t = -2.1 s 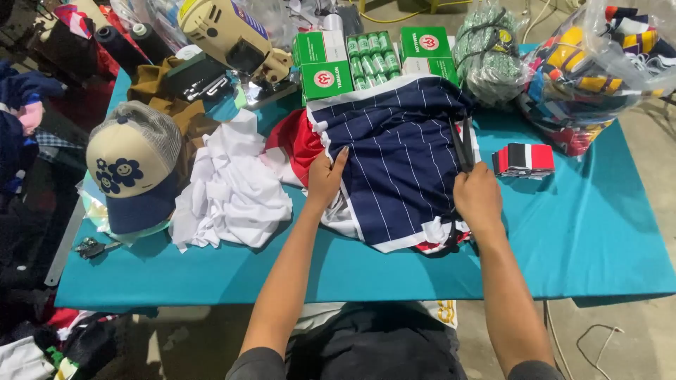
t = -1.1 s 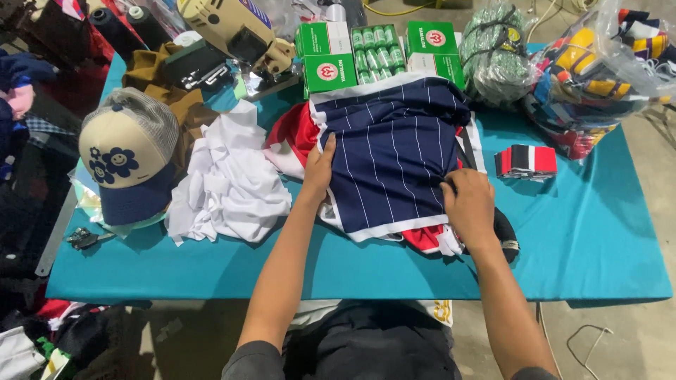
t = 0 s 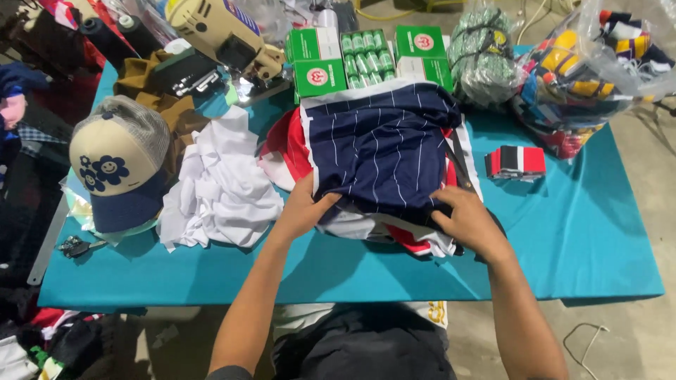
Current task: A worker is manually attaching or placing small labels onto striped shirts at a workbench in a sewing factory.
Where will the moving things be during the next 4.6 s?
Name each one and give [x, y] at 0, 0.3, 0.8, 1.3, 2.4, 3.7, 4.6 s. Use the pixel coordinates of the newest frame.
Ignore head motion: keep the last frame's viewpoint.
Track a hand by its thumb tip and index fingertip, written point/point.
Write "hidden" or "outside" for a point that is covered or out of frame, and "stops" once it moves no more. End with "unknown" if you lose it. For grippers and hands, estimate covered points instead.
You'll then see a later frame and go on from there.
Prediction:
navy pinstriped shirt fabric: [380, 150] [380, 151] [373, 125] [382, 147] [382, 159] [398, 126] [386, 136]
left hand: [341, 193]/[340, 175] [356, 201]/[330, 194] [364, 155]/[353, 133] [344, 213]/[337, 196] [342, 181]/[343, 173] [272, 162]/[284, 149] [340, 179]/[331, 173]
right hand: [433, 214]/[428, 197] [441, 200]/[431, 186] [443, 142]/[435, 103] [386, 195]/[387, 169] [422, 206]/[432, 165] [510, 98]/[529, 90] [495, 137]/[500, 129]

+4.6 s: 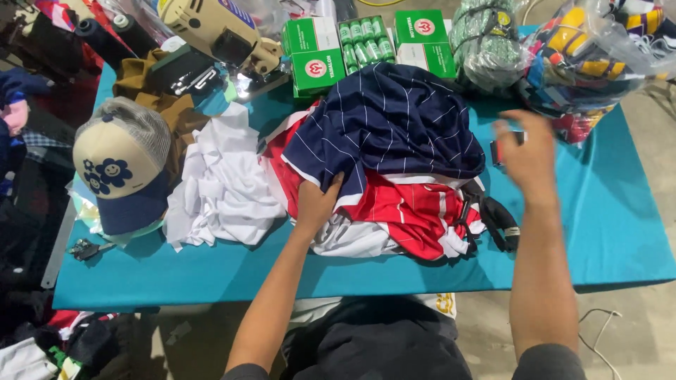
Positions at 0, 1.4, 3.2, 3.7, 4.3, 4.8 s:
red fabric strip with pale backing: hidden [538, 139] hidden [587, 152] [586, 157] [457, 180]
folded red fabric strip: hidden [540, 137] hidden [636, 30] stops
left hand: [341, 174]/[331, 167] [345, 180]/[335, 193] [349, 177]/[336, 199] [349, 176]/[339, 192] [339, 183]/[313, 187] [413, 207]/[416, 162]
right hand: [498, 123]/[504, 113] [523, 141]/[544, 139] unknown

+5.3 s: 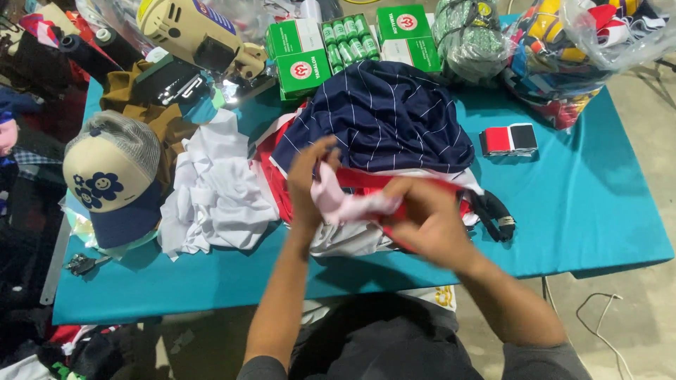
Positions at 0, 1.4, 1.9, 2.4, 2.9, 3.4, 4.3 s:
red fabric strip with pale backing: [359, 201] [368, 172] [370, 172] [364, 170] [375, 144] [375, 152] [366, 104]
left hand: [324, 173]/[340, 143] [365, 171]/[369, 161] [370, 172]/[372, 161] [366, 171]/[367, 159] [377, 158]/[373, 143] [365, 169]/[364, 148] [352, 95]/[357, 93]

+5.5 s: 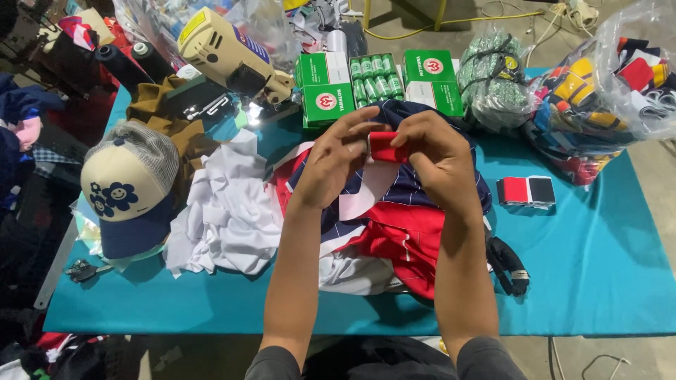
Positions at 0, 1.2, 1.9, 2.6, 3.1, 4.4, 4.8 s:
red fabric strip with pale backing: [388, 147] [381, 142] [463, 115] [548, 113] [399, 154] [324, 130] [405, 173]
left hand: [366, 145]/[376, 112] [371, 147]/[374, 131] [396, 190]/[397, 180] [372, 201]/[368, 168] [400, 169]/[401, 151] [323, 140]/[321, 133] [396, 187]/[402, 168]
right hand: [416, 152]/[395, 143] [394, 143]/[388, 131] [470, 115]/[488, 92] [558, 119]/[583, 101] [408, 159]/[414, 133] [417, 183]/[421, 138] [406, 188]/[399, 162]

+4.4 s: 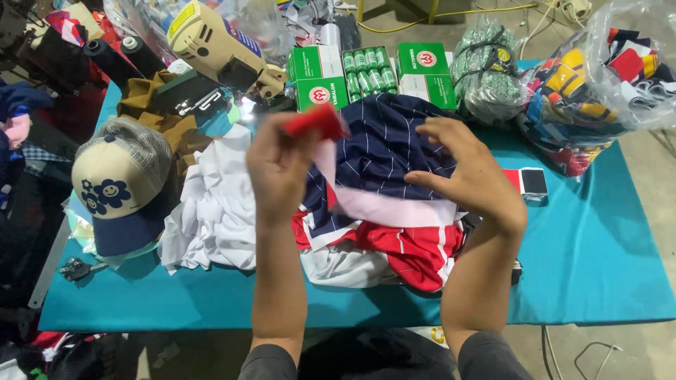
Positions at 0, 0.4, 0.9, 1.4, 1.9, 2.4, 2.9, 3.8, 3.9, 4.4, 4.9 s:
red fabric strip with pale backing: [315, 125] [397, 167] [399, 162] [392, 157] [382, 161] [386, 145] [367, 138] [379, 154] [379, 161] [387, 142] [368, 137]
left hand: [314, 134]/[312, 128] [388, 181]/[394, 162] [393, 177]/[398, 154] [385, 172]/[389, 147] [370, 162]/[381, 141] [372, 143]/[385, 134] [349, 132]/[366, 126] [371, 161]/[380, 142] [367, 164]/[383, 147] [378, 139]/[392, 135] [355, 135]/[368, 125]
right hand: [409, 176]/[413, 131] [398, 181]/[391, 156] [403, 172]/[400, 158] [399, 171]/[394, 153] [410, 159]/[396, 150] [389, 149]/[407, 116] [374, 154]/[378, 95] [404, 144]/[389, 137] [397, 146]/[388, 139] [393, 144]/[406, 114] [386, 147]/[397, 91]

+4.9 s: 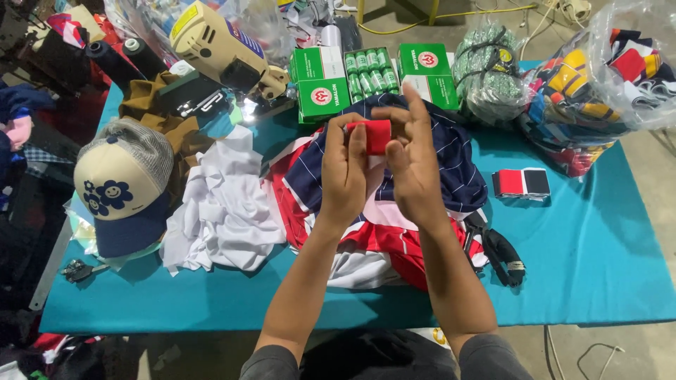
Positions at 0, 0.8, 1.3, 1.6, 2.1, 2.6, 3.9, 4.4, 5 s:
red fabric strip with pale backing: [372, 136] [395, 137] [393, 144] [386, 140] [375, 137] [395, 151] [371, 139] [392, 136] [395, 146]
left hand: [359, 134]/[372, 124] [376, 147]/[382, 129] [376, 150]/[385, 120] [371, 140]/[383, 130] [365, 141]/[372, 125] [352, 139]/[382, 130] [368, 142]/[378, 122] [375, 149]/[381, 127] [384, 155]/[393, 128]
right hand: [391, 146]/[401, 91] [397, 147]/[393, 131] [401, 145]/[404, 125] [399, 140]/[421, 100] [388, 151]/[384, 119] [413, 147]/[406, 133] [380, 165]/[391, 95] [397, 147]/[394, 128] [411, 146]/[412, 130]

